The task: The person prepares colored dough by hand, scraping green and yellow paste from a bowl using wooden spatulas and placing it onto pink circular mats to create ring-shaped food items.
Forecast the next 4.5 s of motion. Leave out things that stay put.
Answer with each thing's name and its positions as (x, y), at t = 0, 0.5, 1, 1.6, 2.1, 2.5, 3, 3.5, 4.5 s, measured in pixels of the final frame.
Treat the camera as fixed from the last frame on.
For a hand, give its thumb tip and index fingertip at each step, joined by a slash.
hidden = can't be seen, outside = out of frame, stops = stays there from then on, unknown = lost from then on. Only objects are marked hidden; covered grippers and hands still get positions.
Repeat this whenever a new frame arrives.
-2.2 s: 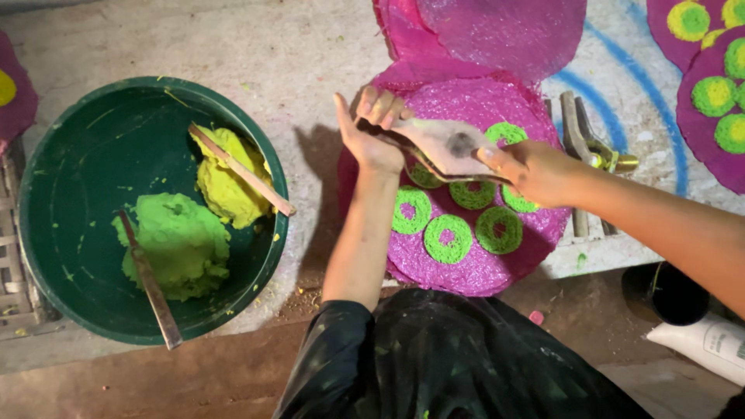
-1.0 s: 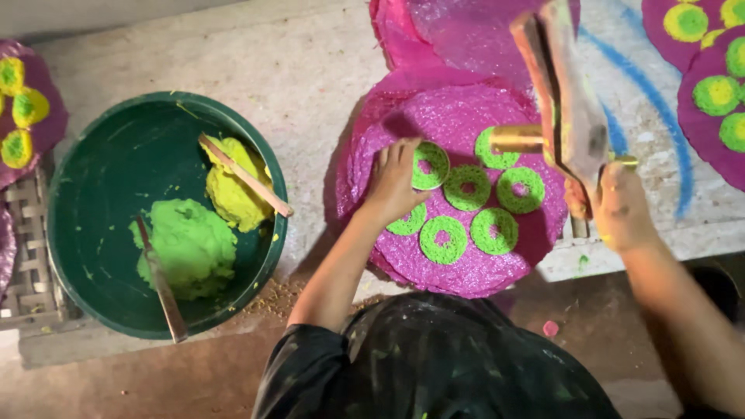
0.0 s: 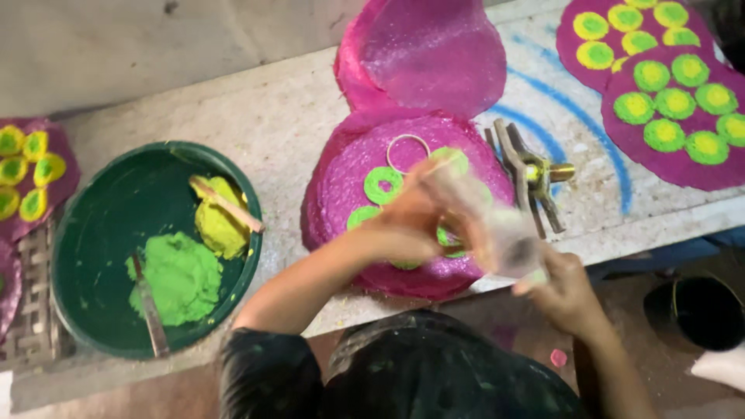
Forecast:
wooden dough press with green residue: (489, 227) (417, 396) (90, 355) (1, 299) (32, 302) (40, 296) (14, 300) (86, 305) (46, 297)
dark wooden spatula: (149, 307) (149, 307) (161, 309) (175, 310) (157, 301) (139, 292) (113, 279) (20, 291) outside
left hand: (453, 265)/(476, 192) (394, 385)/(403, 362) (80, 382)/(134, 355) (32, 292)/(4, 286) (63, 292)/(37, 289) (67, 285)/(41, 278) (39, 289)/outside (108, 320)/(88, 291) (70, 304)/(38, 268)
right hand: (518, 289)/(518, 259) (451, 407)/(456, 354) (239, 277)/(238, 270) (161, 293)/(171, 270) (150, 237)/(162, 234) (153, 277)/(155, 273) (147, 276)/(163, 271) (51, 314)/(51, 307) (7, 306)/(17, 296)

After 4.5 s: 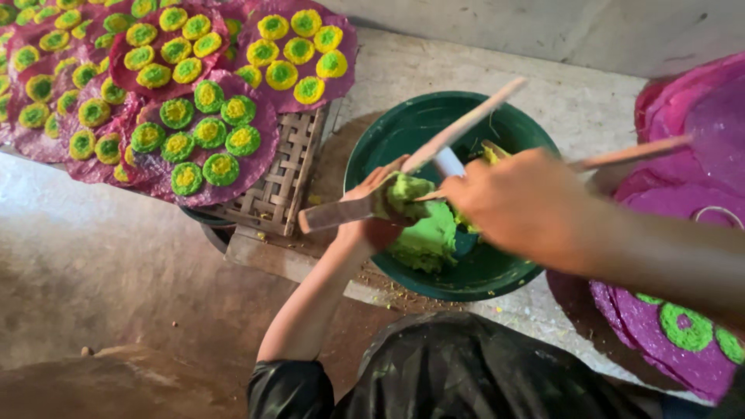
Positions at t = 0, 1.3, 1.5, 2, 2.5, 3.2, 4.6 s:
wooden dough press with green residue: (396, 192) (399, 189) (352, 168) (367, 161) (325, 142) (494, 280) outside
dark wooden spatula: (570, 168) (528, 179) (499, 168) (471, 188) (458, 258) hidden (413, 229)
pink round mat with green dough rings: (681, 285) (681, 285) (681, 285) (681, 285) (681, 285) (681, 285) (665, 273)
left hand: (414, 209)/(404, 164) (412, 186)/(402, 150) (386, 171)/(356, 137) (392, 166)/(350, 120) (359, 160)/(347, 137) (486, 290)/(491, 262) (586, 247)/(560, 225)
right hand: (475, 202)/(473, 195) (462, 199)/(456, 192) (480, 183)/(459, 157) (447, 193)/(434, 167) (442, 239)/(432, 223) (562, 320)/(559, 283) outside

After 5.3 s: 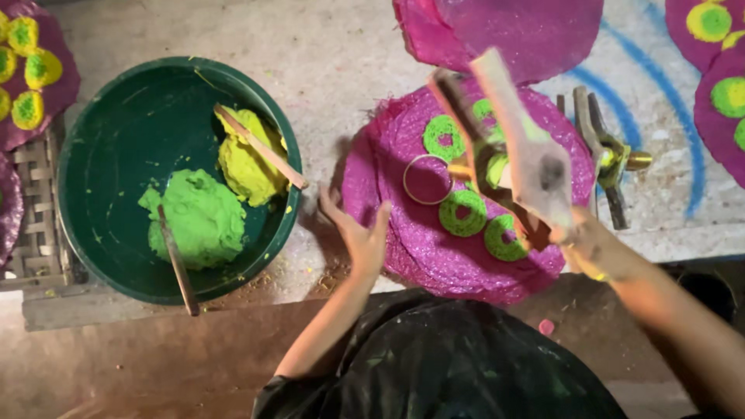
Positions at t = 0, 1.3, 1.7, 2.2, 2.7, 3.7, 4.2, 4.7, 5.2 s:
wooden dough press with green residue: (524, 175) (414, 149) (405, 137) (475, 150) (595, 143) (589, 153) (582, 162) (563, 163) (415, 149)
thin ring mold: (428, 179) (428, 179) (428, 179) (428, 179) (421, 171) (402, 209) (388, 186) (390, 166) (377, 172)
pink round mat with green dough rings: (477, 192) (459, 190) (459, 190) (459, 190) (459, 190) (473, 177) (452, 184) stops
left hand: (393, 206)/(332, 187) (336, 113)/(356, 108) (329, 82)/(345, 87) (381, 124)/(402, 106) (421, 207)/(417, 143) (370, 177)/(362, 146) (369, 178)/(361, 175) (361, 151)/(358, 152) (295, 95)/(331, 106)
right hand: (534, 241)/(510, 213) (463, 169)/(491, 214) (447, 161)/(459, 186) (518, 167)/(516, 199) (664, 186)/(573, 177) (647, 199)/(559, 172) (641, 210)/(555, 183) (618, 207)/(544, 196) (465, 152)/(468, 190)

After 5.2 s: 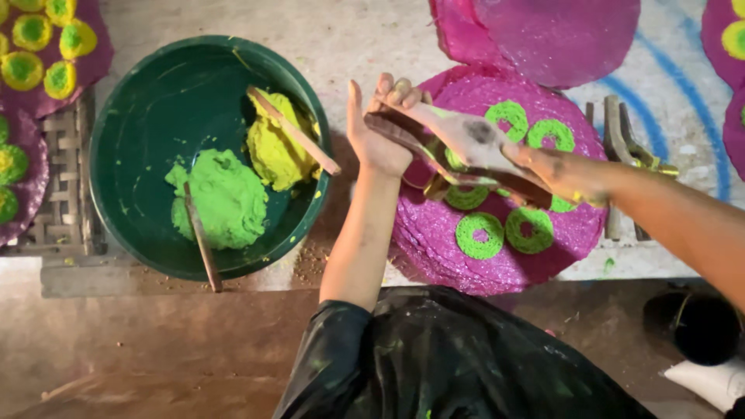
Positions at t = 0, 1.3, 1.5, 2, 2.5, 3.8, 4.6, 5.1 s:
wooden dough press with green residue: (471, 145) (433, 145) (470, 138) (599, 145) (606, 136) (542, 46) stops
wooden dough press with yellow residue: (629, 157) (629, 157) (629, 157) (629, 157) (629, 157) (595, 167) (465, 166) (433, 147)
thin ring mold: (419, 170) (419, 170) (419, 170) (419, 167) (408, 171) (329, 249) stops
left hand: (346, 84)/(383, 97) (333, 101)/(349, 112) (363, 109)/(390, 99) (412, 203)/(423, 184) (415, 208)/(380, 142) (442, 202)/(447, 165) (336, 81)/(406, 62) (322, 84)/(363, 91)
right hand: (506, 153)/(502, 192) (463, 151)/(467, 165) (513, 140)/(518, 170) (641, 188)/(579, 183) (620, 172)/(571, 176) (584, 214)/(616, 191) (515, 176)/(487, 204) (471, 161)/(471, 187)

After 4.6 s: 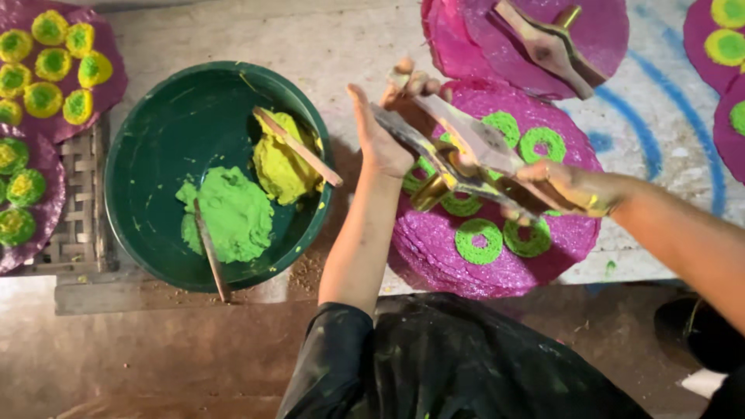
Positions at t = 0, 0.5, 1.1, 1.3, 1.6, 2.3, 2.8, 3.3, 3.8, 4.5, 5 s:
wooden dough press with yellow residue: (471, 157) (438, 140) (481, 151) (479, 153) (484, 150) (474, 125) (496, 112) (496, 117) (511, 141) (524, 141) (556, 127)
left hand: (348, 81)/(412, 60) (333, 87)/(372, 92) (390, 97)/(408, 95) (391, 99)/(411, 106) (391, 95)/(415, 103) (388, 65)/(410, 75) (406, 38)/(426, 50) (418, 58)/(433, 70) (423, 71)/(440, 83) (444, 70)/(463, 85) (475, 127)/(468, 128)
right hand: (520, 164)/(494, 195) (477, 152)/(478, 179) (523, 162)/(516, 195) (516, 169)/(511, 189) (517, 164)/(517, 187) (505, 137)/(507, 159) (534, 128)/(532, 161) (527, 128)/(525, 141) (545, 156)/(544, 184) (551, 161)/(552, 173) (590, 150)/(580, 169)

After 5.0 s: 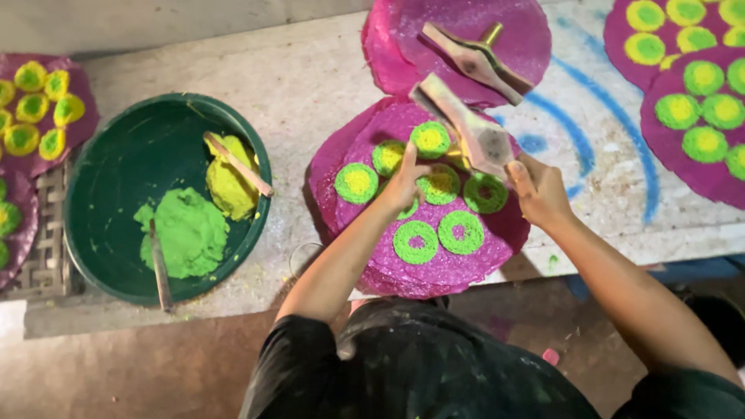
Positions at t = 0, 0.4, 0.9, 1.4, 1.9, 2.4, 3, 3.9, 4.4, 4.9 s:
wooden dough press with yellow residue: (480, 142) (430, 194) (250, 378) (46, 310) (67, 259) (67, 259) (27, 256) (110, 233) (110, 238) (91, 239)
light wooden spatula: (239, 164) (239, 164) (239, 164) (239, 164) (210, 152) (224, 174) (242, 204) (104, 233) (77, 225) (95, 218)
left hand: (409, 146)/(413, 147) (414, 240)/(403, 187) (262, 333)/(279, 316) (21, 342)/(91, 303) (94, 265)/(75, 248) (91, 254)/(61, 239) (57, 249)/(21, 233) (137, 252)/(114, 213) (142, 252)/(126, 215) (121, 251)/(99, 218)
right hand: (514, 162)/(514, 180) (478, 228)/(483, 206) (229, 384)/(256, 334) (150, 220)/(139, 222) (226, 161)/(225, 152) (222, 195)/(232, 195) (240, 210)/(259, 208) (80, 262)/(83, 248) (64, 250)/(59, 240) (81, 251)/(83, 237)

